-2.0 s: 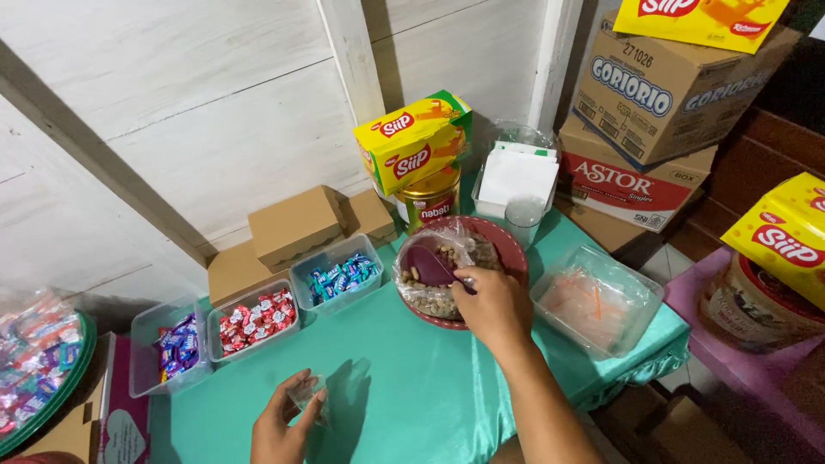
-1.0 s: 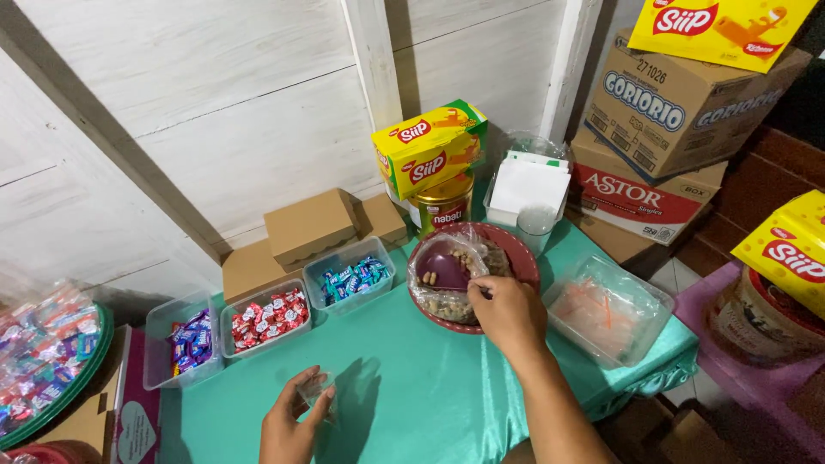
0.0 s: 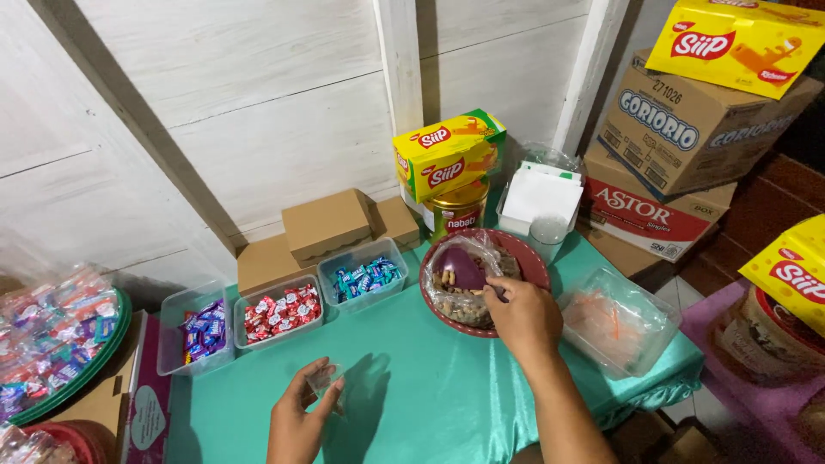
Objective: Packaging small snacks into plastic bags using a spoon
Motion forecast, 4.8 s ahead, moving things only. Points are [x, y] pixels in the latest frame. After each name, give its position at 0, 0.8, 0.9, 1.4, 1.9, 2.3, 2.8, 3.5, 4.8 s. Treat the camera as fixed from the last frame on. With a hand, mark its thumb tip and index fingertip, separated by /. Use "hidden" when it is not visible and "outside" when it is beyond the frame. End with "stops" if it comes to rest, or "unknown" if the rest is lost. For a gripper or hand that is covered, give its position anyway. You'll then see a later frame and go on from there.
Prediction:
purple plastic spoon: [469, 273] [446, 278] [429, 287] [342, 336] [321, 353] [318, 352] [402, 279] [473, 278] [473, 281]
small clear plastic bag: [325, 384] [335, 377] [333, 376] [319, 371] [313, 373] [315, 372] [315, 377] [327, 378] [328, 379]
left hand: [338, 380]/[328, 361] [349, 387]/[332, 356] [348, 382]/[328, 353] [336, 377]/[314, 350] [330, 373]/[309, 348] [330, 372]/[311, 350] [333, 376]/[319, 355] [338, 376]/[327, 357] [341, 376]/[329, 358]
right hand: [487, 290]/[487, 281] [474, 299]/[473, 291] [459, 303]/[460, 298] [372, 348]/[367, 335] [353, 364]/[341, 354] [347, 368]/[340, 354] [430, 300]/[429, 290] [498, 291]/[495, 292] [494, 293]/[491, 293]

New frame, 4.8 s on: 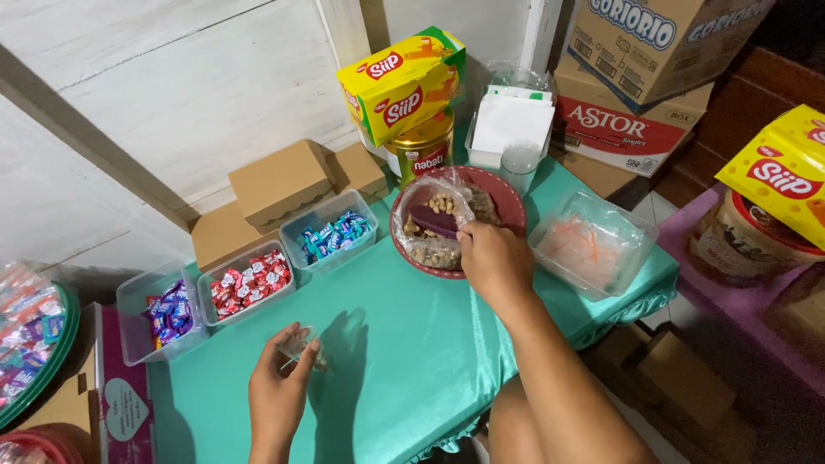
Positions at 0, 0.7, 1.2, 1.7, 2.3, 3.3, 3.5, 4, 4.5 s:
purple plastic spoon: [442, 226] [441, 226] [445, 219] [444, 219] [442, 218] [441, 219] [440, 213] [384, 247] [302, 313]
left hand: [314, 343]/[301, 326] [313, 343]/[300, 325] [314, 343]/[301, 326] [314, 343]/[300, 326] [314, 344]/[302, 326] [315, 343]/[302, 324] [315, 344]/[301, 323] [318, 346]/[289, 318] [304, 345]/[276, 321]
right hand: [464, 236]/[462, 236] [465, 235]/[467, 248] [469, 232]/[465, 240] [468, 235]/[460, 231] [465, 232]/[462, 241] [462, 229]/[462, 236] [465, 227]/[471, 226] [419, 262]/[417, 253] [337, 321]/[328, 310]

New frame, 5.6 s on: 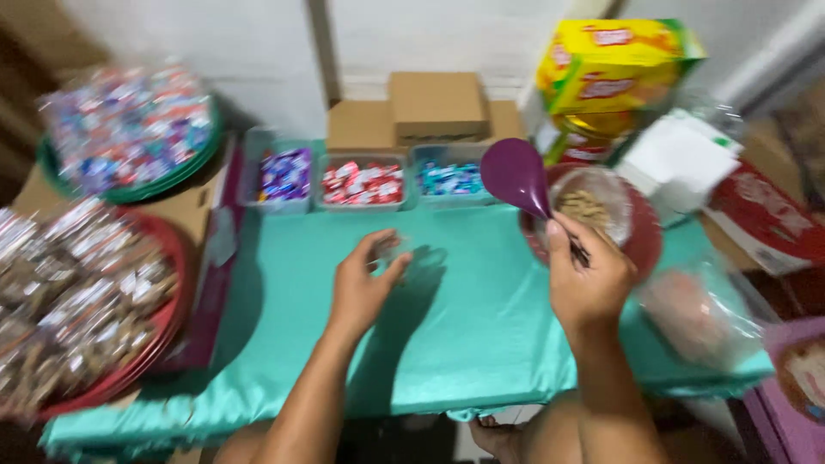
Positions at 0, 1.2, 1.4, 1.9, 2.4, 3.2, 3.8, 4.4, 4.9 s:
purple plastic spoon: [527, 189] [581, 223] [589, 215] [581, 216] [599, 208] [597, 209] [591, 210] [483, 219] [435, 237]
small clear plastic bag: [388, 254] [400, 263] [400, 262] [402, 263] [402, 263] [401, 262] [396, 260] [408, 255] [400, 251]
left hand: [409, 258]/[394, 232] [414, 263]/[402, 243] [415, 262]/[402, 241] [416, 263]/[403, 243] [415, 263]/[404, 243] [416, 262]/[404, 242] [414, 269]/[404, 242] [423, 268]/[406, 234] [419, 262]/[401, 232]
right hand: [553, 223]/[552, 211] [603, 239]/[588, 252] [613, 237]/[603, 233] [595, 240]/[590, 231] [612, 236]/[612, 224] [613, 236]/[611, 224] [613, 236]/[610, 233] [511, 249]/[511, 239] [463, 257]/[462, 241]

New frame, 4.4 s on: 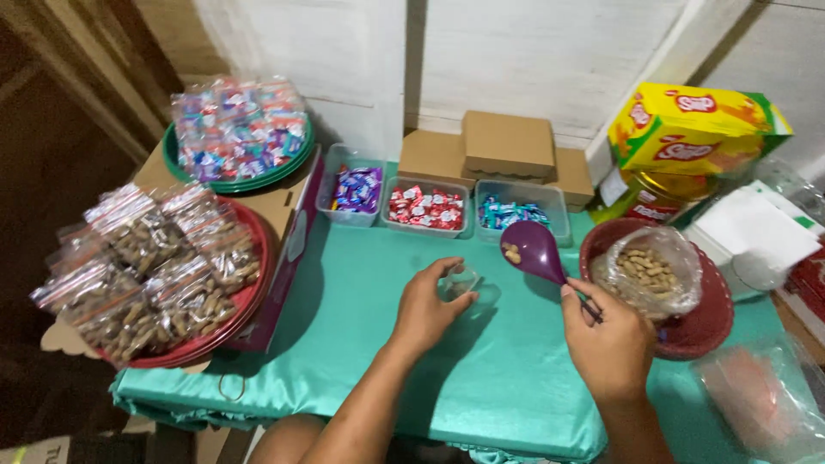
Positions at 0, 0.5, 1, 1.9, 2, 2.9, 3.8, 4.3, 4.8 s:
purple plastic spoon: [543, 259] [494, 268] [503, 264] [661, 279] [653, 283] [637, 283] [647, 289] [668, 281] [657, 282]
right hand: [568, 292]/[569, 283] [520, 292]/[521, 276] [529, 291]/[532, 275] [675, 309]/[679, 299] [663, 312]/[669, 299] [658, 305]/[652, 300] [664, 309]/[667, 307] [686, 305]/[687, 300] [674, 306]/[675, 302]

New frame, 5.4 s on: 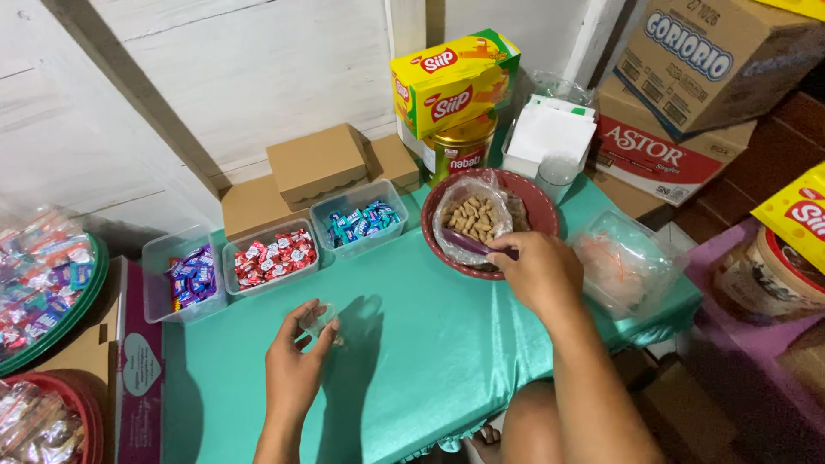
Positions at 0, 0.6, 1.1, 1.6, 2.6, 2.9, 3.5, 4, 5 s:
purple plastic spoon: [473, 245] [482, 228] [477, 229] [481, 225] [488, 214] [488, 213] [484, 218] [486, 214] [349, 281]
right hand: [493, 256]/[492, 247] [496, 240]/[500, 230] [493, 240]/[494, 235] [498, 238]/[499, 230] [508, 234]/[506, 222] [510, 233]/[507, 220] [507, 235]/[501, 223] [505, 232]/[503, 223] [383, 293]/[378, 281]

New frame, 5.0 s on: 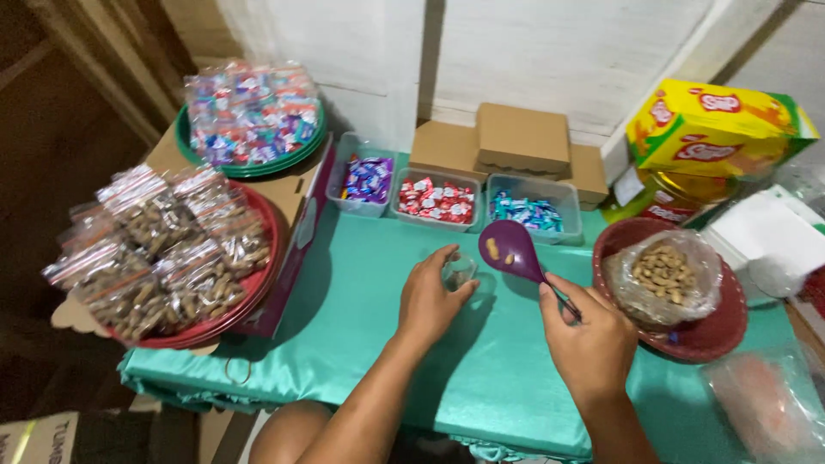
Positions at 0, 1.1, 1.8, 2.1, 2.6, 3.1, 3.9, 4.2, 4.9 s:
purple plastic spoon: [521, 259] [536, 246] [668, 262] [662, 279] [667, 274] [668, 275] [666, 268] [568, 256] [458, 260]
small clear plastic bag: [459, 271] [454, 264] [457, 274] [459, 278] [461, 280] [464, 281] [411, 266] [416, 260] [432, 269]
left hand: [474, 284]/[456, 246] [466, 272]/[456, 246] [469, 280]/[459, 257] [472, 283]/[460, 261] [473, 287]/[463, 265] [475, 287]/[466, 265] [422, 278]/[416, 246] [430, 276]/[423, 245] [444, 283]/[437, 252]
right hand: [547, 288]/[549, 274] [561, 282]/[562, 266] [690, 300]/[681, 289] [690, 306]/[672, 307] [680, 303]/[679, 295] [682, 307]/[678, 296] [683, 308]/[687, 293] [590, 294]/[594, 274] [490, 292]/[484, 271]

